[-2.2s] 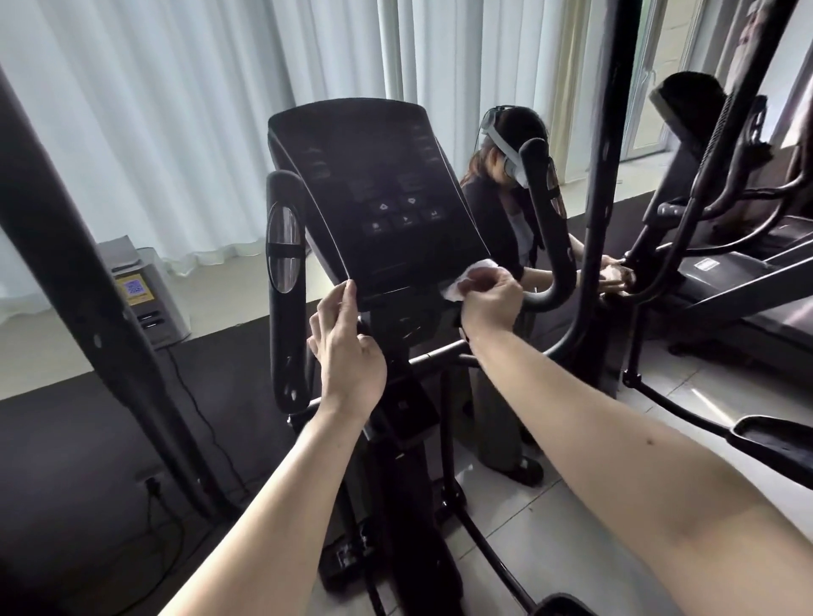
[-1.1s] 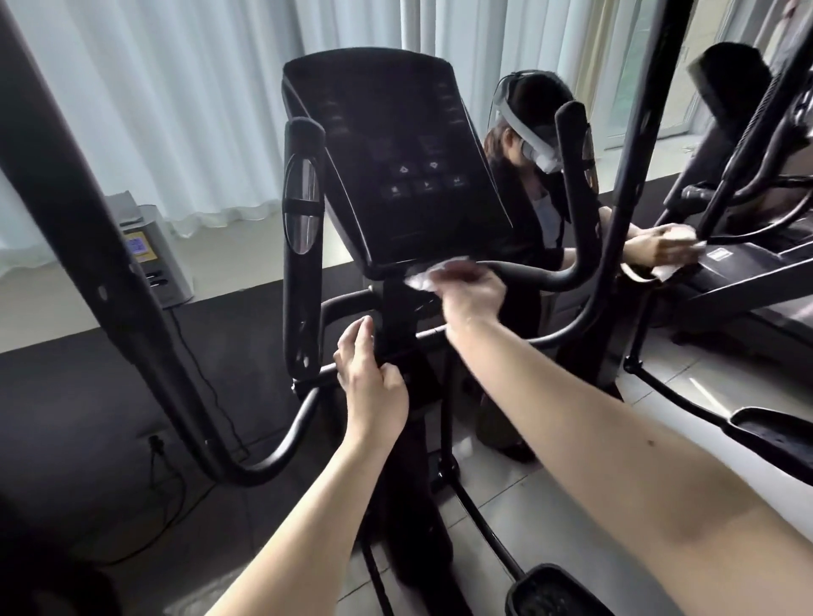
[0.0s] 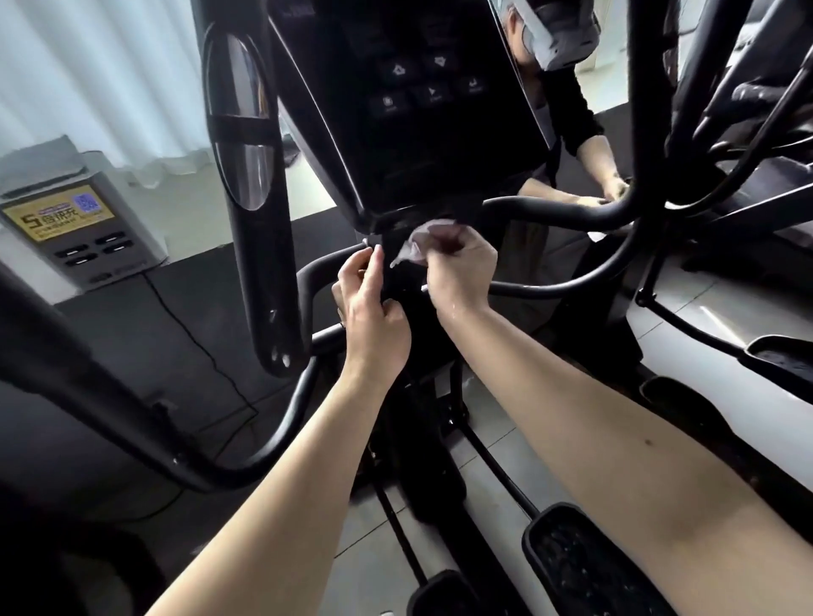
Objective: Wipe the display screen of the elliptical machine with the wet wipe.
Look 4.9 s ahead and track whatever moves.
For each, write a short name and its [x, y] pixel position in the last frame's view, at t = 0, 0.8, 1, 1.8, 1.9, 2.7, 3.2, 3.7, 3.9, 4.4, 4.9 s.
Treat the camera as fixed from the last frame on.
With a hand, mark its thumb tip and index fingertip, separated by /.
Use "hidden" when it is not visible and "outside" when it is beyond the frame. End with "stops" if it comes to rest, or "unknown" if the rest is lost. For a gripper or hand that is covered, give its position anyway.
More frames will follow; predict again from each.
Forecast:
white wet wipe: [418, 243] [464, 233] [460, 233] [430, 247] [430, 246] [402, 284] [386, 296] [466, 246] [442, 277] [359, 299] [376, 310]
left hand: [385, 310]/[378, 249] [387, 316]/[377, 249] [393, 316]/[376, 250] [382, 320]/[376, 250] [382, 320]/[376, 253] [368, 358]/[365, 308] [369, 366]/[365, 317] [383, 354]/[382, 312] [372, 360]/[374, 319] [354, 378]/[350, 336] [325, 423]/[307, 387]
right hand: [419, 249]/[422, 245] [462, 253]/[462, 242] [459, 246]/[459, 245] [425, 254]/[427, 249] [427, 251]/[428, 248] [410, 288]/[410, 285] [392, 302]/[389, 299] [467, 257]/[467, 243] [446, 270]/[446, 261] [361, 319]/[360, 294] [395, 339]/[384, 291]

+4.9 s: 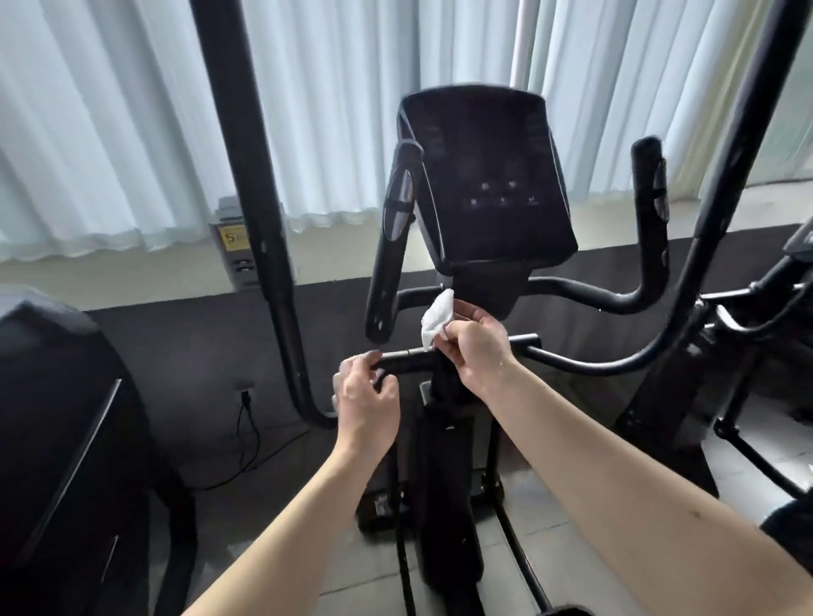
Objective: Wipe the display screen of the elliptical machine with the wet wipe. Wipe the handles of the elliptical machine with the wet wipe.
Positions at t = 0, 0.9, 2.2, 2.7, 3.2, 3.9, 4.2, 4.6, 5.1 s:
white wet wipe: [437, 318] [380, 204] [364, 305] [364, 324] [367, 337] [380, 356] [369, 334] [359, 329] [392, 341]
left hand: [389, 377]/[383, 354] [361, 274]/[382, 242] [342, 328]/[355, 297] [334, 343]/[350, 314] [338, 352]/[348, 321] [335, 353]/[343, 323] [329, 353]/[336, 322] [321, 357]/[328, 325] [356, 340]/[353, 317]
right hand: [444, 337]/[444, 308] [388, 200]/[371, 198] [368, 313]/[363, 312] [368, 330]/[364, 328] [368, 342]/[365, 340] [383, 345]/[387, 349] [373, 337]/[367, 336] [364, 331]/[366, 331] [389, 347]/[390, 337]

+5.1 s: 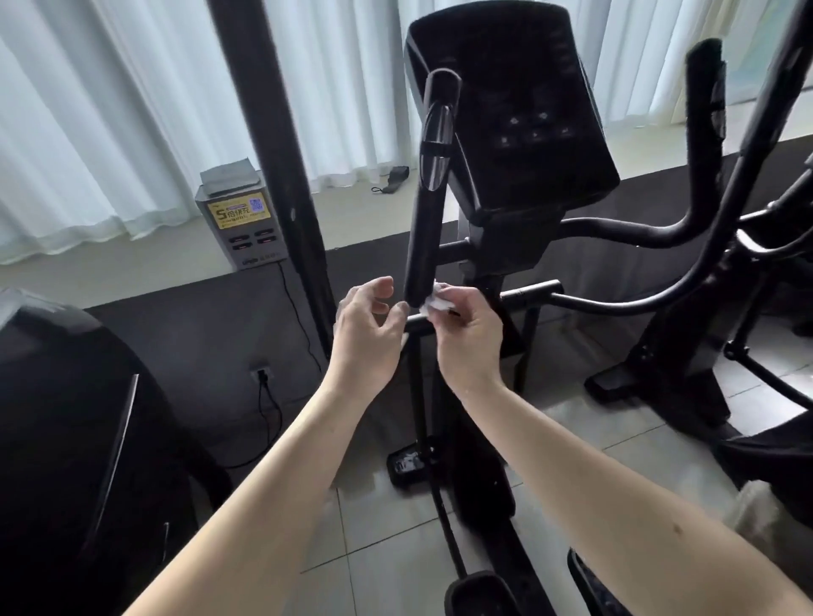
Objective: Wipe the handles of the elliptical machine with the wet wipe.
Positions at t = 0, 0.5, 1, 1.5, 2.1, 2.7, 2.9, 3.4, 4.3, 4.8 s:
white wet wipe: [438, 301] [432, 284] [427, 279] [424, 267] [433, 256] [437, 320] [419, 325] [387, 287] [396, 279] [372, 338]
left hand: [402, 304]/[394, 280] [433, 277]/[421, 278] [435, 278]/[429, 274] [433, 281]/[422, 274] [433, 281]/[422, 278] [422, 305]/[407, 295] [422, 323]/[416, 322] [383, 277]/[387, 285] [400, 268]/[400, 292] [376, 338]/[379, 338]
right hand: [435, 307]/[436, 298] [444, 294]/[425, 283] [442, 280]/[421, 274] [443, 274]/[427, 269] [445, 272]/[425, 262] [446, 306]/[440, 304] [424, 320]/[424, 321] [441, 316]/[436, 320] [441, 348]/[440, 355] [378, 331]/[376, 330]

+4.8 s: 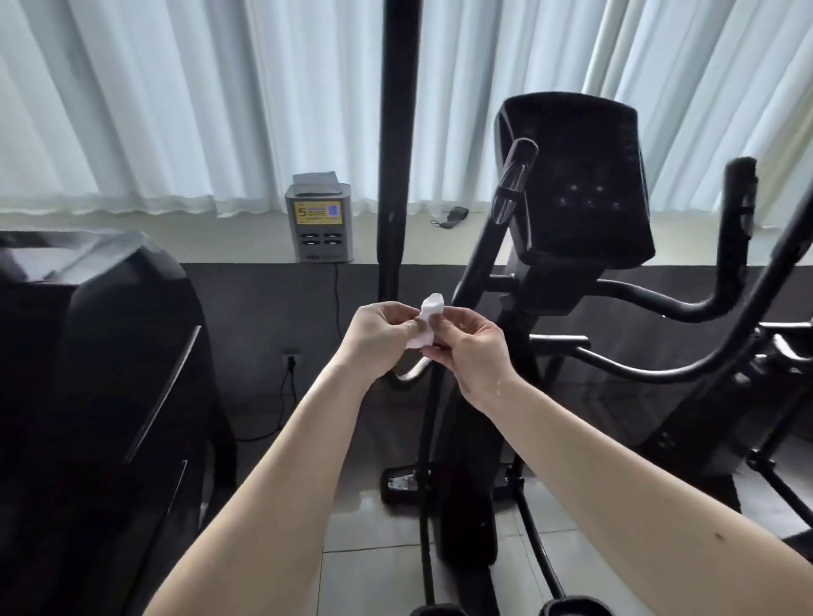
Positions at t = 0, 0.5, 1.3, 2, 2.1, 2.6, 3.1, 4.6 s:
white wet wipe: [427, 321] [390, 164] outside outside outside [359, 6] [357, 64] [365, 214]
left hand: [431, 321]/[432, 322] [364, 169]/[368, 161] [398, 62]/[397, 59] [361, 125]/[374, 103] [362, 133]/[377, 112] [340, 135]/[356, 120] [329, 109]/[344, 96] [352, 214]/[368, 199]
right hand: [433, 317]/[430, 318] [409, 157]/[404, 155] outside/[373, 1] outside outside [389, 3]/[380, 27] [370, 63]/[370, 76] [378, 213]/[366, 211]

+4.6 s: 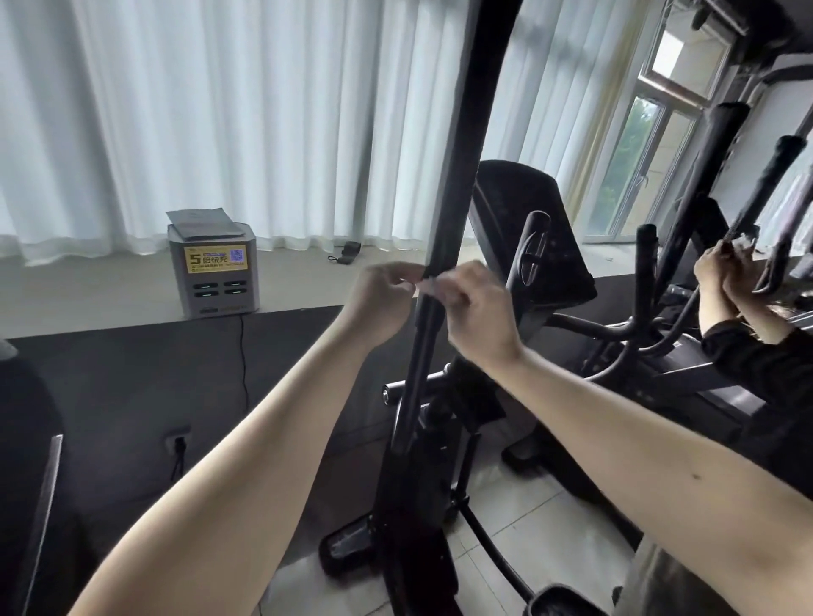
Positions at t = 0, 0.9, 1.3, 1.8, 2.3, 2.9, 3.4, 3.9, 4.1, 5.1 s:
white wet wipe: [426, 287] [441, 278] [435, 259] [409, 302] [413, 336] [427, 266] [454, 89] [440, 103] [431, 201] [414, 310]
left hand: [402, 287]/[431, 273] [396, 293]/[430, 273] [397, 307]/[418, 287] [378, 351]/[391, 335] [404, 352]/[403, 345] [422, 256]/[424, 273] [454, 72]/[460, 112] [454, 97]/[438, 142] [427, 215]/[427, 222] [410, 315]/[418, 321]
right hand: [440, 286]/[429, 285] [441, 294]/[441, 296] [445, 275]/[443, 276] [415, 309]/[413, 309] [416, 356]/[417, 351] [467, 283]/[458, 272] [482, 187]/[477, 174] [461, 168]/[457, 141] [463, 164]/[454, 155] [469, 221]/[498, 196]

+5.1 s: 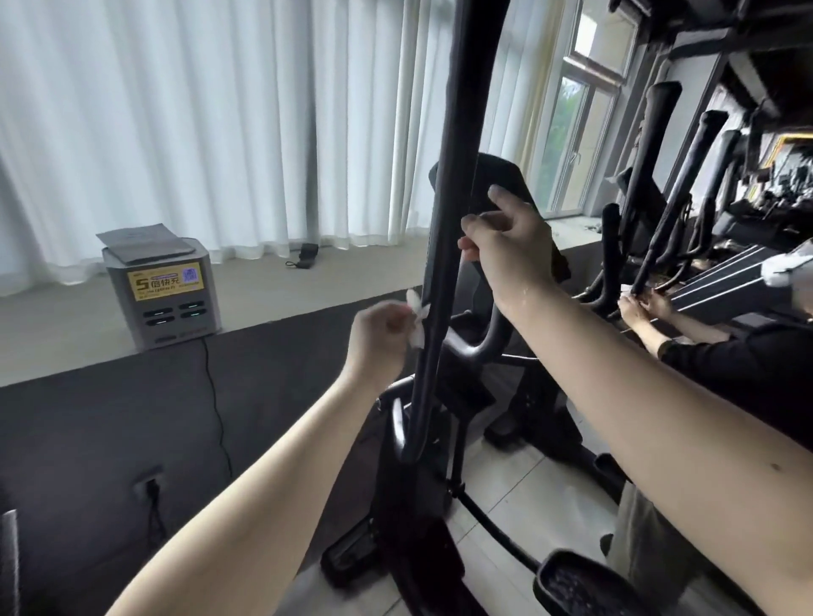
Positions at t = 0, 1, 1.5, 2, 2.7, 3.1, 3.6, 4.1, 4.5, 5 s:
white wet wipe: [417, 318] [472, 242] [427, 331] [428, 418] [449, 349] [427, 362] [421, 402] [409, 455] [422, 386] [404, 463]
left hand: [412, 324]/[422, 329] [459, 242]/[461, 248] [419, 333]/[416, 332] [426, 427]/[425, 422] [388, 418]/[401, 406] [388, 403]/[398, 395] [387, 404]/[396, 398] [382, 432]/[390, 427] [374, 440]/[380, 434] [375, 477]/[381, 472]
right hand: [467, 223]/[491, 194] [494, 288]/[492, 275] [479, 326]/[478, 314] [448, 417]/[440, 410] [450, 351]/[446, 350] [420, 362]/[437, 355] [413, 394]/[411, 396] [407, 454]/[403, 455] [412, 386]/[418, 382] [401, 459]/[406, 457]

